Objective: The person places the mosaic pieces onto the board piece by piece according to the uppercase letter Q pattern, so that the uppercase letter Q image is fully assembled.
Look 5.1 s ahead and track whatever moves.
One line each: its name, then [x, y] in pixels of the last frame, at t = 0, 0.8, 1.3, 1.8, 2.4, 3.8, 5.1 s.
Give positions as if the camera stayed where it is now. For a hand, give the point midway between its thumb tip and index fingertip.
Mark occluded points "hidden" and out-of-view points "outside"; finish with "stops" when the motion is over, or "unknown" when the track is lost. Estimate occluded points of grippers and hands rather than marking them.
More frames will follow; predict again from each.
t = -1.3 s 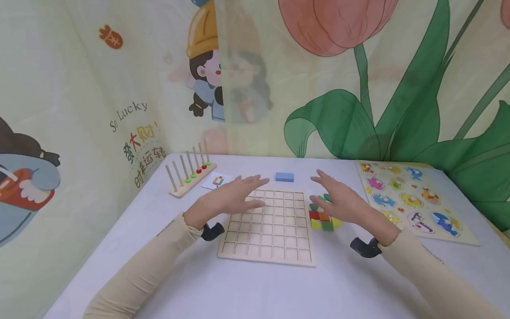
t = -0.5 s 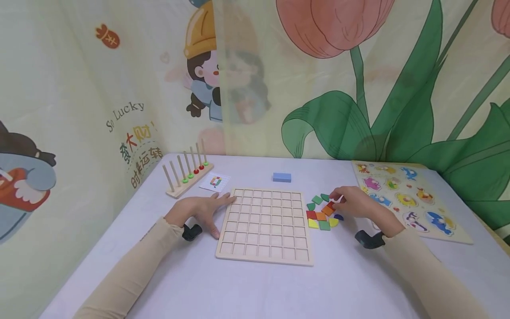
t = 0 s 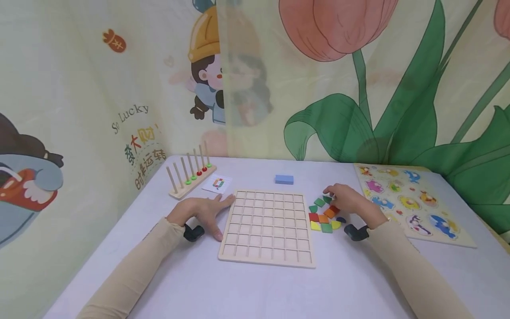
green cut-corner tile: [327, 199] [332, 196] [335, 193] [326, 194] [311, 196] [287, 203] [285, 204]
right hand: [325, 201] [327, 201] [331, 197] [327, 195] [311, 199] [287, 201] [288, 207]

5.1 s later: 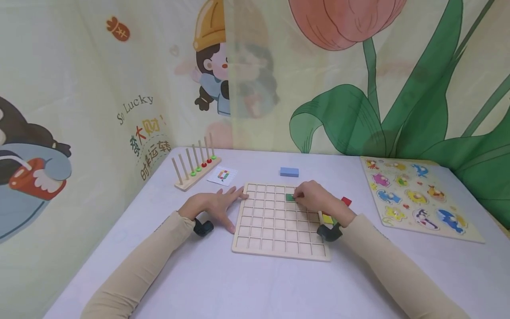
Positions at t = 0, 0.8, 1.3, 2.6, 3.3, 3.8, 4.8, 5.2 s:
green square tile: [325, 196] [325, 196] [324, 194] [307, 195] [292, 205] stops
right hand: [293, 200] [327, 200] [324, 197] [306, 198] [293, 209] stops

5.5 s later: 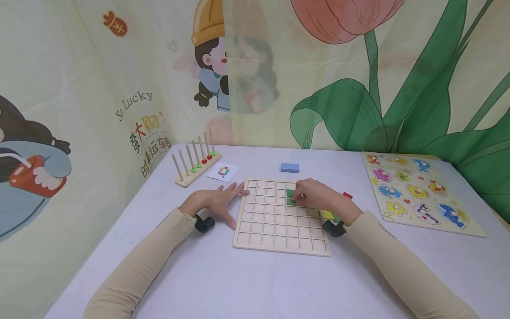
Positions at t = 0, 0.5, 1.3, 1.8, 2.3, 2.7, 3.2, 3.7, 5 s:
green square tile: hidden hidden [339, 217] [339, 217] [339, 217] [337, 206] [337, 203] hidden [333, 196]
right hand: [293, 204] [294, 201] [294, 199] [312, 199] [332, 212] [334, 201] [343, 200] [324, 205] [334, 200]

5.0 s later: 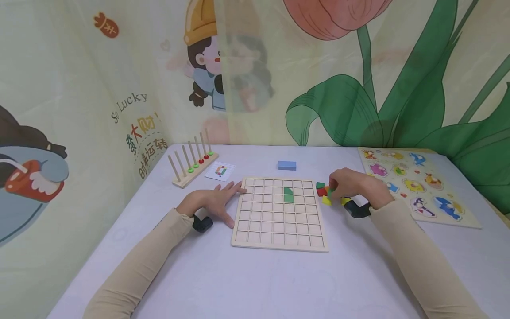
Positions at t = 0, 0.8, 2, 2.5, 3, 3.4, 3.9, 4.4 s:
green square tile: [330, 192] [305, 194] [287, 207] stops
right hand: [330, 196] [303, 198] [289, 211] stops

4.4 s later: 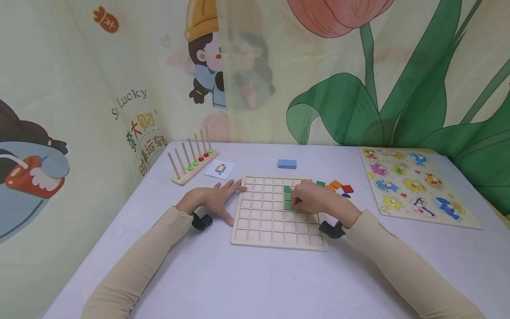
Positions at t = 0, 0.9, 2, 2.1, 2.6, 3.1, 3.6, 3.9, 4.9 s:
yellow quarter-circle tile: hidden [326, 199] [326, 205] [325, 205] [324, 202] [311, 202] [293, 214] [293, 214] [288, 215]
right hand: [292, 210] [329, 182] [325, 207] [325, 208] [324, 206] [310, 206] [292, 219] [290, 219] [289, 216]

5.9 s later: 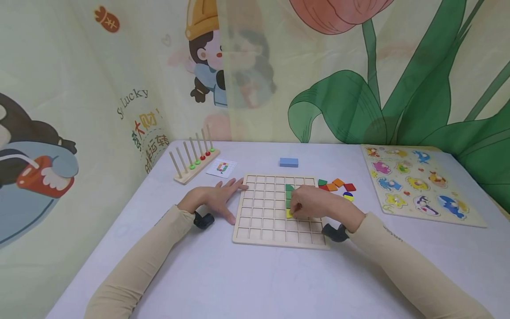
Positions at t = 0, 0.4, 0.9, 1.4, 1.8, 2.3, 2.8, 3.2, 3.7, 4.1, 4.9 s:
orange square tile: [338, 183] [338, 183] [338, 183] [338, 183] [338, 183] [340, 183] [333, 178] [322, 183] [306, 187] [289, 203] [279, 213]
right hand: [290, 216] [292, 215] [307, 191] [333, 182] [336, 185] [338, 185] [331, 183] [321, 185] [306, 192] [289, 207] [277, 216]

